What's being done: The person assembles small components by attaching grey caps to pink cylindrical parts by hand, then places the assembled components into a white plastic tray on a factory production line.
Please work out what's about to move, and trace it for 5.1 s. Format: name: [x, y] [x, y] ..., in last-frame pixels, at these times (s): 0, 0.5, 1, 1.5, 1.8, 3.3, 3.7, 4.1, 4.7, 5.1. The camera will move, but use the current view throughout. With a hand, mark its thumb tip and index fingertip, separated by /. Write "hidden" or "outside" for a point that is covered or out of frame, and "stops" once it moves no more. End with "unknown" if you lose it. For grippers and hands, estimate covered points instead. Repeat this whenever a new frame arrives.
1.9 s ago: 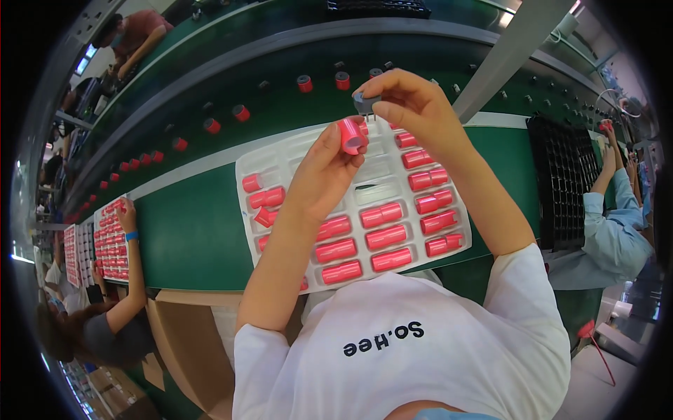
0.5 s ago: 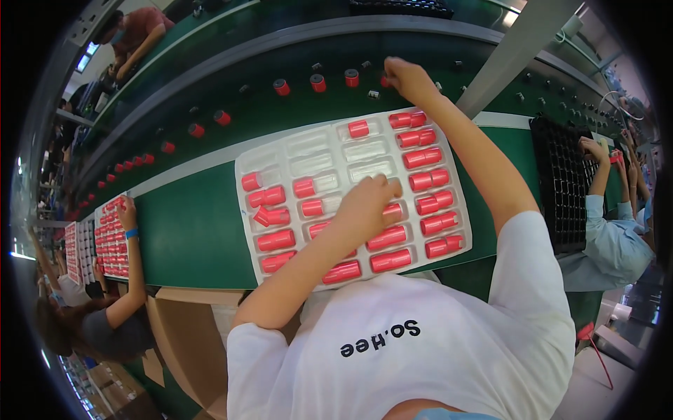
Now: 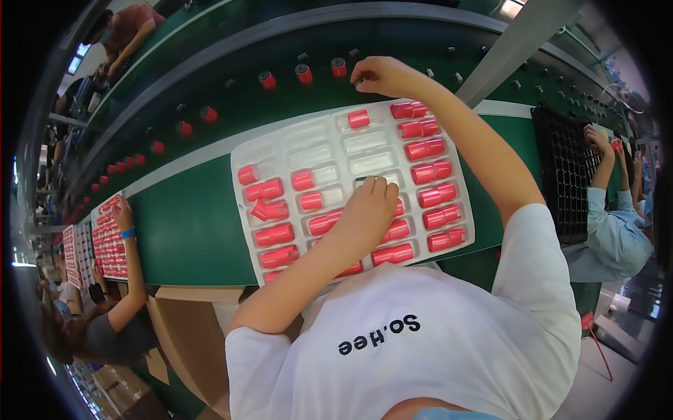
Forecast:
pink cylindrical part: [346, 72] [262, 94] stops
pink cylindrical part: [397, 208] [370, 157] [365, 159] [367, 148] [404, 56] [342, 69] stops
grey cap: [359, 82] [375, 129] [372, 142] [375, 133] [403, 48] [329, 64] stops
pink cylindrical part: [373, 213] [373, 213] [373, 213] [373, 213] hidden [355, 154] [353, 163] [364, 154] [352, 131] [338, 115]
grey cap: hidden [428, 79] [428, 79] [428, 79] [428, 79] [367, 130] [355, 148] [367, 138] [347, 117] [333, 102]
left hand: [385, 216]/[391, 196] [386, 169]/[364, 142] [382, 164]/[357, 147] [386, 155]/[364, 136] [391, 204]/[388, 184] [329, 131]/[358, 148] [333, 138]/[359, 151] [343, 128]/[366, 141] [332, 121]/[350, 125] [376, 194]/[376, 174]
right hand: [363, 87]/[360, 82] [384, 142]/[387, 125] [383, 155]/[381, 143] [380, 150]/[382, 133] [400, 56]/[404, 50] [375, 140]/[372, 132] [367, 162]/[365, 150] [376, 150]/[375, 139] [356, 129]/[358, 112] [321, 85]/[322, 71]

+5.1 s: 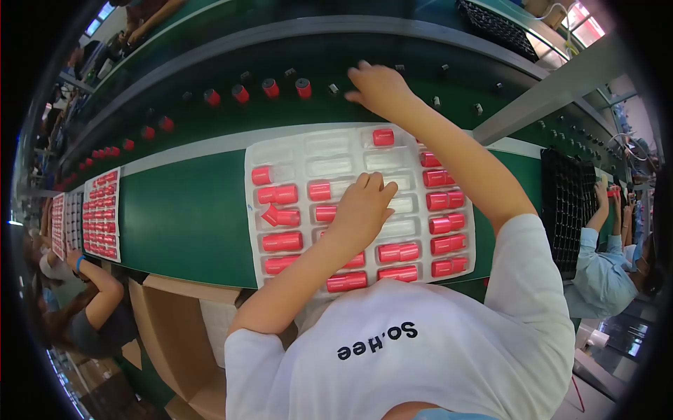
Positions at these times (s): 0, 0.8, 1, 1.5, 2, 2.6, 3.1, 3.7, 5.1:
pink cylindrical part: [366, 135] [322, 103] stops
grey cap: [366, 122] [320, 97] stops
pink cylindrical part: [384, 138] [397, 129] [390, 139] [387, 167] [383, 193] [390, 176] [398, 140] [408, 92] [408, 92]
grey cap: [333, 89] [423, 114] [420, 127] [407, 147] [390, 187] [392, 163] [400, 130] [410, 85] [410, 85]
pink cylindrical part: [409, 251] [409, 251] [409, 251] [409, 251] [409, 251] [409, 251] [397, 217] [380, 175] hidden
grey cap: [436, 102] [436, 102] [436, 102] [436, 102] [436, 102] [436, 102] [417, 123] [395, 146] hidden
left hand: [388, 211]/[392, 192] [397, 116]/[404, 118] [376, 111]/[394, 126] [371, 131]/[390, 163] [374, 153]/[387, 194] [388, 168]/[399, 196] [410, 258]/[416, 243] [392, 192]/[378, 162] [393, 270]/[400, 255]
right hand: [350, 94]/[352, 80] [427, 123]/[436, 119] [428, 141]/[436, 128] [412, 162]/[408, 146] [399, 195]/[391, 184] [404, 166]/[402, 156] [373, 89]/[381, 79] [399, 156]/[404, 145] [416, 76]/[421, 64]

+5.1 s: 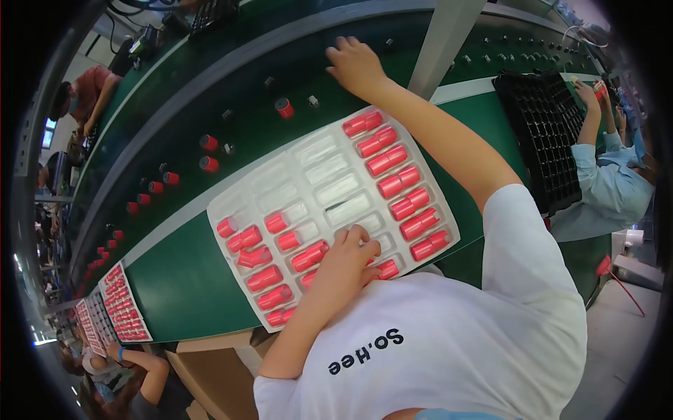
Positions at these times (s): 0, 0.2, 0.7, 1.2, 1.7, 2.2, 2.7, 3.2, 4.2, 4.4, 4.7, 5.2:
pink cylindrical part: [370, 255] [365, 263] [311, 211] [299, 235] [318, 133] [286, 117] stops
grey cap: [313, 101] [310, 118] [303, 166] [287, 236] [324, 122] [280, 111] stops
pink cylindrical part: [367, 281] [367, 281] [367, 281] [367, 281] [367, 281] [372, 281] [326, 218] [317, 206] [309, 108] stops
grey cap: [371, 89] [371, 89] [371, 89] [371, 89] [371, 89] [345, 107] [325, 121] [304, 189] [302, 103] stops
pink cylindrical part: [388, 270] [388, 270] [388, 270] [388, 270] [388, 270] [388, 270] [388, 270] [388, 270] [388, 270] [384, 260] [303, 201] [295, 211]
grey cap: hidden hidden hidden [369, 94] [369, 94] [369, 94] [369, 94] [369, 94] [358, 74] [358, 73] [326, 110] [302, 206]
left hand: [375, 270]/[376, 254] [363, 274]/[368, 263] [299, 194]/[312, 181] [280, 201]/[313, 206] [349, 207]/[339, 193] [373, 288]/[379, 272] [333, 226]/[336, 211] [285, 198]/[318, 181] [389, 276]/[389, 264] [386, 266]/[383, 254] [280, 194]/[305, 185] [297, 207]/[293, 178]
right hand: [329, 70]/[328, 57] [302, 106]/[303, 95] [324, 152]/[319, 141] [325, 212]/[314, 207] [339, 118]/[338, 107] [320, 96]/[316, 85] [328, 114]/[330, 104] [323, 184]/[315, 177] [345, 85]/[339, 70] [354, 82]/[350, 70] [334, 108]/[329, 97] [324, 200]/[319, 183]

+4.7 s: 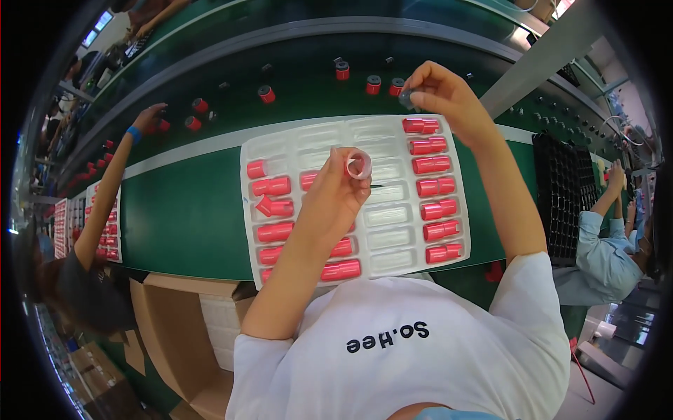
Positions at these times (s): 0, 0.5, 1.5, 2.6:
pink cylindrical part: [357, 166] [358, 167] [368, 141] [396, 83]
grey cap: [407, 98] [378, 159] [368, 128] [396, 76]
pink cylindrical part: [315, 204] [315, 204] [315, 204] [390, 136]
grey cap: [471, 99] [471, 99] [471, 99] [410, 110]
left hand: [336, 152]/[359, 154] [362, 163]/[360, 140] [341, 124]/[347, 120] [382, 122]/[400, 124]
right hand: [412, 99]/[410, 89] [390, 166]/[392, 150] [370, 140]/[376, 121] [419, 115]/[422, 107]

